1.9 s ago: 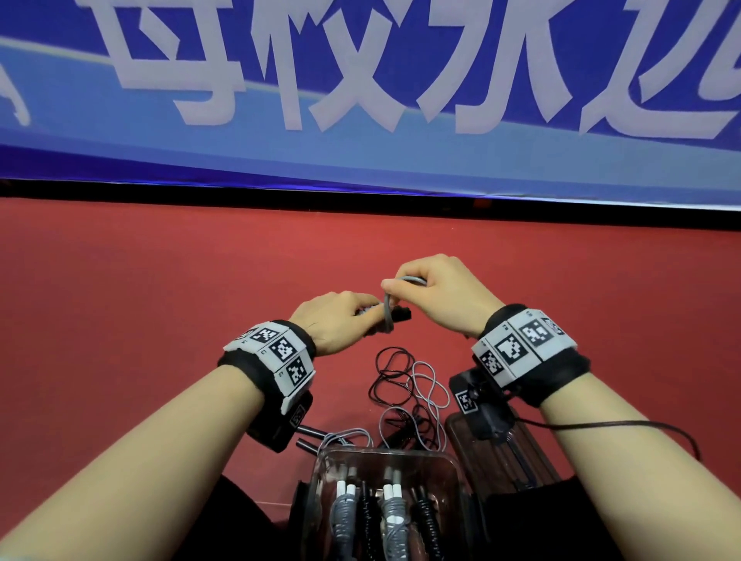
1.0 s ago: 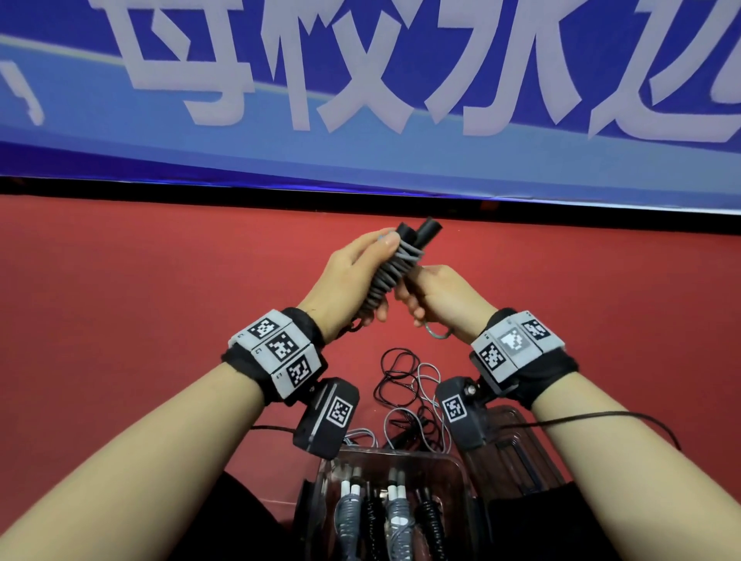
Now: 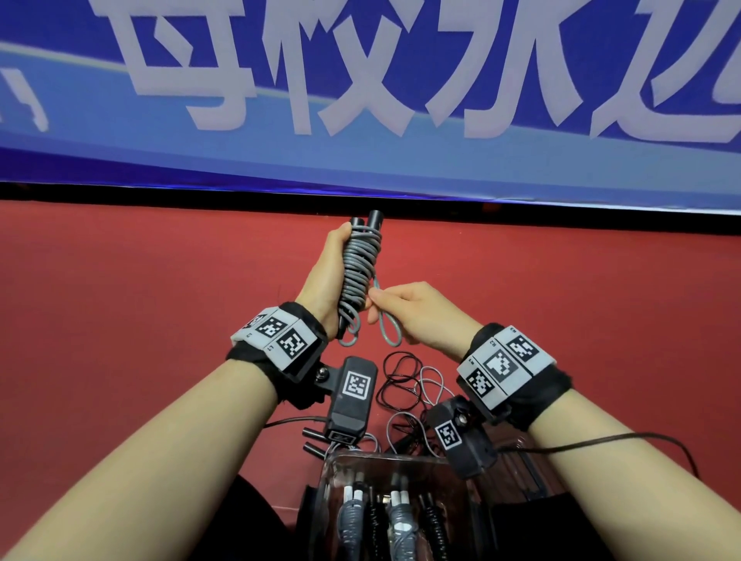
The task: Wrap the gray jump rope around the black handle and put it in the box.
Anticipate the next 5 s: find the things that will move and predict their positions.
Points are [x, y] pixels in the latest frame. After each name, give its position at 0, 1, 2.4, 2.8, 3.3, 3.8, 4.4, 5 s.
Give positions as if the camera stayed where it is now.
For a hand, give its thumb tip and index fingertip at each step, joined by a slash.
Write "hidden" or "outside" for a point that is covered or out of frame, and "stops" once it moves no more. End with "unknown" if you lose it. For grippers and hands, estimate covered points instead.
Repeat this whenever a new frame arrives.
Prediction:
gray jump rope with black handles: [360, 272] [330, 271] [336, 283] [333, 276] [332, 279] [334, 277] [328, 279] [333, 283]
left hand: [353, 221]/[376, 256] [314, 230]/[334, 257] [308, 236]/[326, 258] [304, 234]/[322, 256] [306, 232]/[324, 258] [312, 232]/[335, 257] [307, 237]/[329, 261] [315, 247]/[335, 272]
right hand: [370, 287]/[370, 321] [346, 310]/[352, 299] [358, 325]/[357, 297] [354, 331]/[353, 316] [349, 329]/[345, 302] [353, 329]/[349, 301] [338, 323]/[342, 298] [346, 314]/[344, 299]

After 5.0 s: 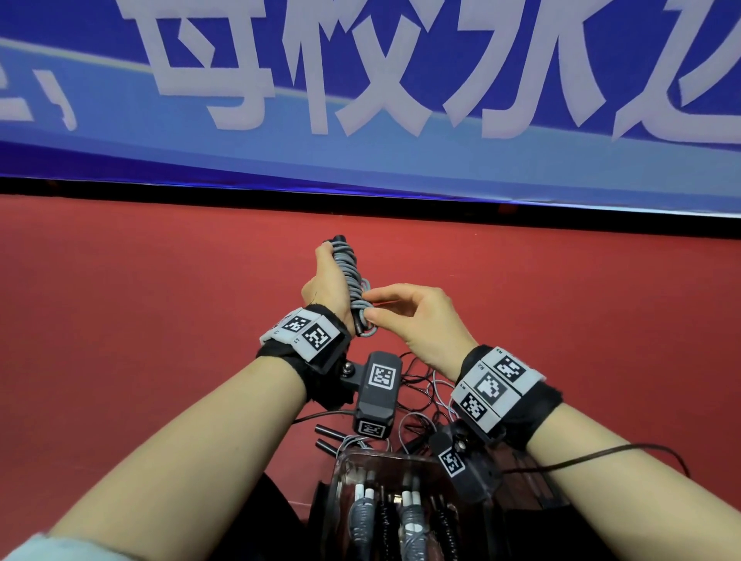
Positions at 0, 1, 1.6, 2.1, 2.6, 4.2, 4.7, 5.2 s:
gray jump rope with black handles: [352, 281] [343, 286] [356, 257] [370, 265] [364, 249] [390, 464] [362, 527] [358, 533]
left hand: [334, 245]/[354, 270] [313, 251]/[332, 277] [332, 212]/[353, 245] [359, 233]/[368, 255] [350, 219]/[358, 250] [358, 342]/[346, 352] [326, 400]/[323, 412] [319, 413]/[314, 418]
right hand: [365, 312]/[363, 297] [354, 325]/[364, 323] [364, 304]/[366, 315] [375, 301]/[373, 314] [367, 301]/[368, 315] [371, 463]/[395, 459] [353, 513]/[369, 509] [350, 525]/[369, 516]

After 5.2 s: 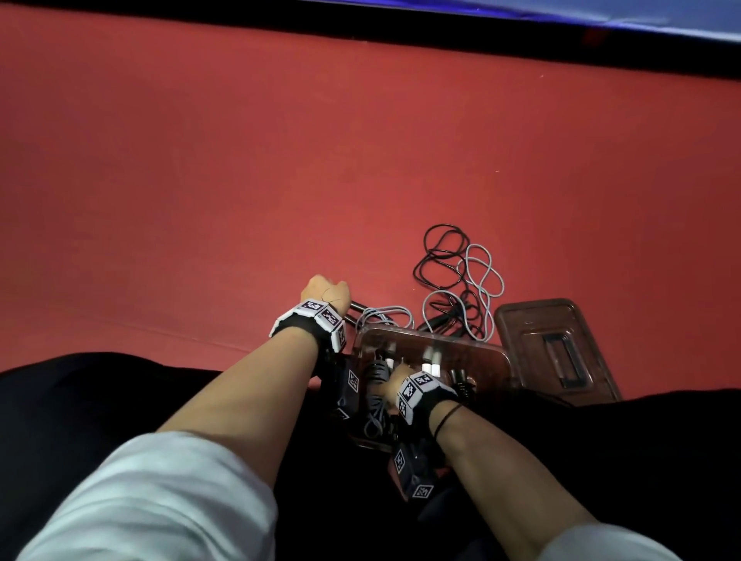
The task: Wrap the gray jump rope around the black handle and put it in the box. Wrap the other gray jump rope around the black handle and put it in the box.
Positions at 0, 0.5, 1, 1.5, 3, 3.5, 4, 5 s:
gray jump rope with black handles: [373, 316] [373, 316] [373, 316] [373, 303] [496, 110] [488, 179] [419, 182] [445, 181]
left hand: [339, 285]/[333, 289] [335, 286]/[332, 294] [345, 295]/[347, 301] [354, 319]/[354, 298] [428, 144]/[401, 137] [465, 172]/[462, 163] [386, 120]/[402, 143] [428, 144]/[422, 168]
right hand: [370, 391]/[388, 383] [396, 354]/[399, 362] [422, 295]/[418, 301] [392, 293]/[394, 303] [504, 156]/[497, 138] [496, 120]/[479, 140] [597, 168]/[601, 174] [512, 140]/[528, 159]

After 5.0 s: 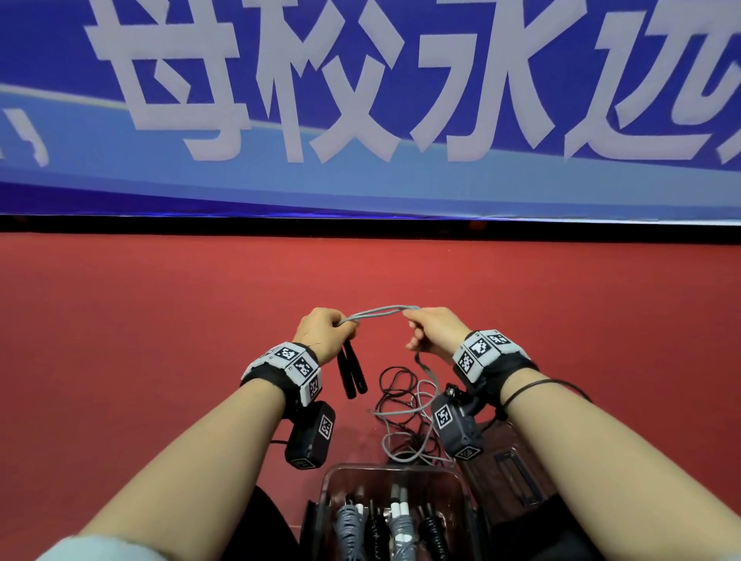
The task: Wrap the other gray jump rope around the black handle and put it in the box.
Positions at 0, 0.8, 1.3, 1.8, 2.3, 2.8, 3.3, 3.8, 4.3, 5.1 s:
gray jump rope with black handles: [354, 347] [391, 315] [361, 294] [382, 331] [394, 313] [384, 282] [397, 286] [395, 281] [394, 297] [389, 304]
left hand: [354, 322]/[352, 336] [349, 296]/[352, 296] [319, 285]/[320, 285] [356, 307]/[364, 311] [360, 312]/[369, 309] [353, 306]/[359, 299] [351, 278]/[355, 280] [348, 276]/[352, 276] [370, 294]/[374, 310] [391, 314]/[386, 328]
right hand: [402, 314]/[410, 325] [416, 321]/[407, 327] [366, 322]/[372, 340] [382, 314]/[397, 319] [402, 313]/[396, 317] [384, 301]/[376, 322] [378, 280]/[372, 320] [374, 271]/[365, 309] [370, 311]/[404, 332] [381, 335]/[394, 354]

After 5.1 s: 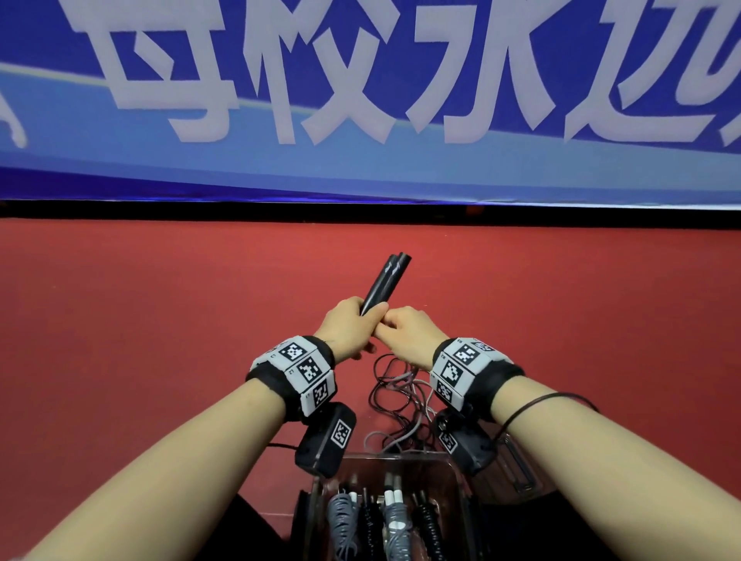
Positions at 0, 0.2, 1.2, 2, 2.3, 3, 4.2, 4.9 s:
gray jump rope with black handles: [381, 291] [380, 287] [352, 269] [392, 318] [398, 326] [339, 277] [384, 313] [353, 257]
left hand: [384, 302]/[379, 317] [368, 292]/[368, 305] [355, 277]/[340, 285] [390, 306]/[360, 338] [396, 309]/[383, 311] [335, 258]/[338, 293] [388, 309]/[372, 303] [342, 237]/[342, 278]
right hand: [373, 324]/[386, 343] [361, 326]/[369, 338] [360, 305]/[352, 316] [389, 278]/[396, 294] [401, 289]/[413, 306] [369, 300]/[378, 331] [392, 280]/[418, 295] [380, 285]/[387, 318]

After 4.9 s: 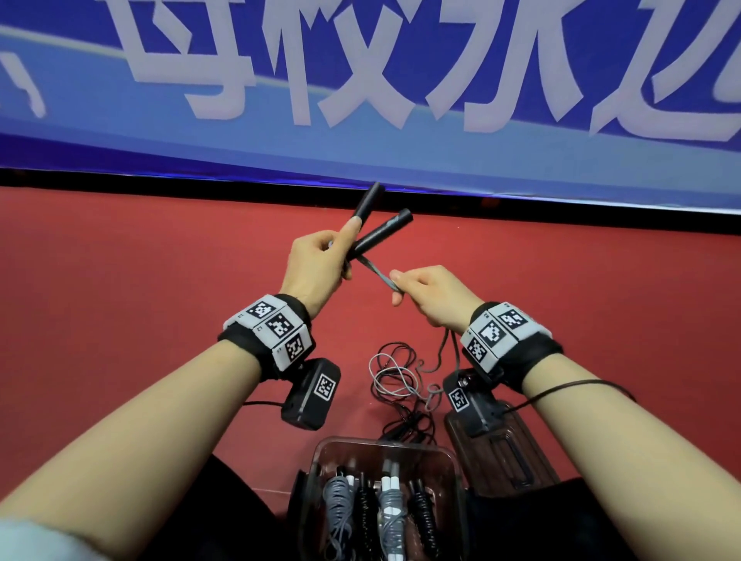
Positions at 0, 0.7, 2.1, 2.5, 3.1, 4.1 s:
gray jump rope with black handles: [364, 241] [342, 287] [384, 290] [369, 261] [348, 262] [383, 313]
left hand: [353, 219]/[351, 261] [339, 276]/[324, 289] [376, 264]/[390, 251] [352, 239]/[367, 263] [346, 245]/[339, 281] [397, 317]/[345, 327]
right hand: [390, 270]/[395, 305] [367, 294]/[366, 309] [416, 268]/[406, 282] [396, 282]/[394, 307] [372, 279]/[381, 311] [382, 281]/[394, 288]

